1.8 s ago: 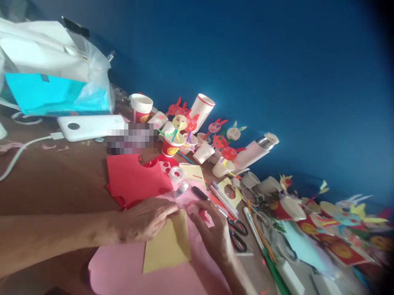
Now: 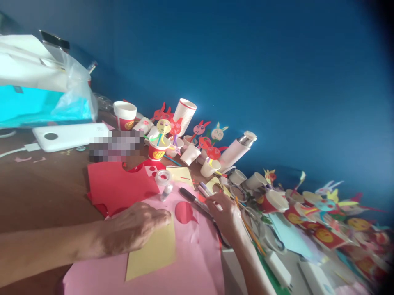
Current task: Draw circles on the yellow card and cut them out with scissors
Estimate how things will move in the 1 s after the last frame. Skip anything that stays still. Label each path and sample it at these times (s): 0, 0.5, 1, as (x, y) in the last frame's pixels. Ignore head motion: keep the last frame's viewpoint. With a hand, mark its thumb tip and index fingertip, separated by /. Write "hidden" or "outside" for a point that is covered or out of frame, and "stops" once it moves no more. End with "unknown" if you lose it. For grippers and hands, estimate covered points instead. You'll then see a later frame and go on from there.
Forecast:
black and silver marker pen: (198, 204) (211, 204) (225, 193)
black marker cap: (187, 194) (201, 196) (220, 184)
right hand: (210, 201)/(207, 202) (215, 209)/(211, 204) (224, 200)/(221, 195)

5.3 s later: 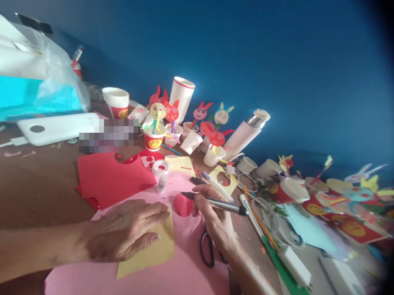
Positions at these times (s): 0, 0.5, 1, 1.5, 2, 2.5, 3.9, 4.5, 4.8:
black and silver marker pen: (215, 204) (202, 202) (197, 203) (197, 206) (197, 216) (201, 214) (199, 209) (198, 205) (195, 197)
left hand: (153, 235)/(169, 218) (152, 234)/(176, 214) (151, 233)/(173, 215) (153, 232)/(172, 219) (153, 230)/(166, 225) (154, 229)/(159, 230) (154, 230)/(153, 234) (154, 231)/(151, 236) (154, 240)/(149, 243)
right hand: (198, 195)/(192, 194) (185, 204)/(189, 207) (183, 204)/(187, 207) (183, 207)/(187, 210) (182, 214)/(186, 215) (182, 210)/(187, 215) (182, 210)/(183, 214) (181, 206)/(183, 210) (182, 201)/(181, 208)

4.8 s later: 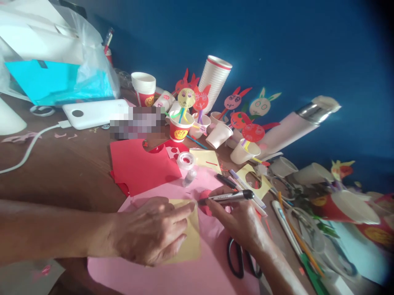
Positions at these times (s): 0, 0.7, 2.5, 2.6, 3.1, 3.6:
black and silver marker pen: (227, 197) (208, 182) (216, 272) (210, 272) (195, 253) (187, 252)
small white round template: (193, 204) (191, 205) hidden hidden (186, 210) (186, 209)
left hand: (181, 236)/(175, 236) (176, 251)/(179, 238) (183, 216)/(188, 212) (181, 210)/(198, 202) (181, 207)/(203, 192) (180, 207)/(204, 193)
right hand: (211, 200)/(209, 206) (193, 186)/(200, 201) (200, 249)/(198, 249) (197, 248)/(195, 247) (190, 239)/(184, 234) (182, 231)/(182, 231)

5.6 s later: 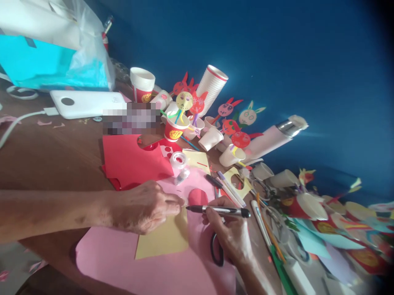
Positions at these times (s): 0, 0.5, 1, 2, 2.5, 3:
black and silver marker pen: (219, 211) (216, 203) (214, 194) (227, 185) (211, 210) (215, 212)
right hand: (208, 207)/(207, 212) (205, 200)/(204, 207) (203, 190)/(204, 201) (218, 181)/(215, 179) (201, 208)/(200, 195) (204, 205)/(207, 193)

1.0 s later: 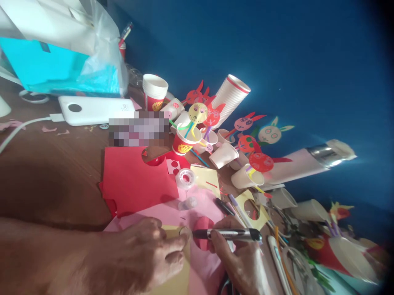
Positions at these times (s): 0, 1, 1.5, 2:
black and silver marker pen: (227, 234) (245, 227) (223, 261) (229, 267)
small white round template: (185, 234) (184, 236) (185, 242) hidden
left hand: (158, 261)/(172, 267) (153, 257)/(166, 264) (170, 235)/(191, 249) (173, 239)/(190, 240)
right hand: (213, 228)/(213, 241) (232, 219)/(229, 213) (209, 255)/(210, 237) (214, 251)/(219, 237)

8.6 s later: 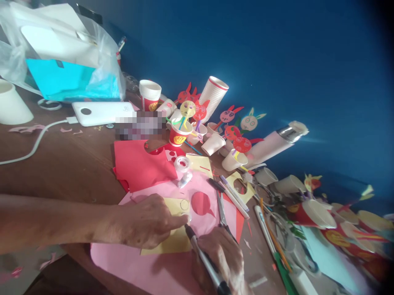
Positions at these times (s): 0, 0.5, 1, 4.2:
black and silver marker pen: (207, 261) (204, 261) (194, 267) (183, 194)
left hand: (169, 226)/(180, 223) (169, 219)/(183, 222) (170, 218)/(185, 224) (162, 230)/(183, 224)
right hand: (201, 248)/(196, 253) (199, 245)/(193, 250) (190, 250)/(184, 247) (178, 198)/(181, 205)

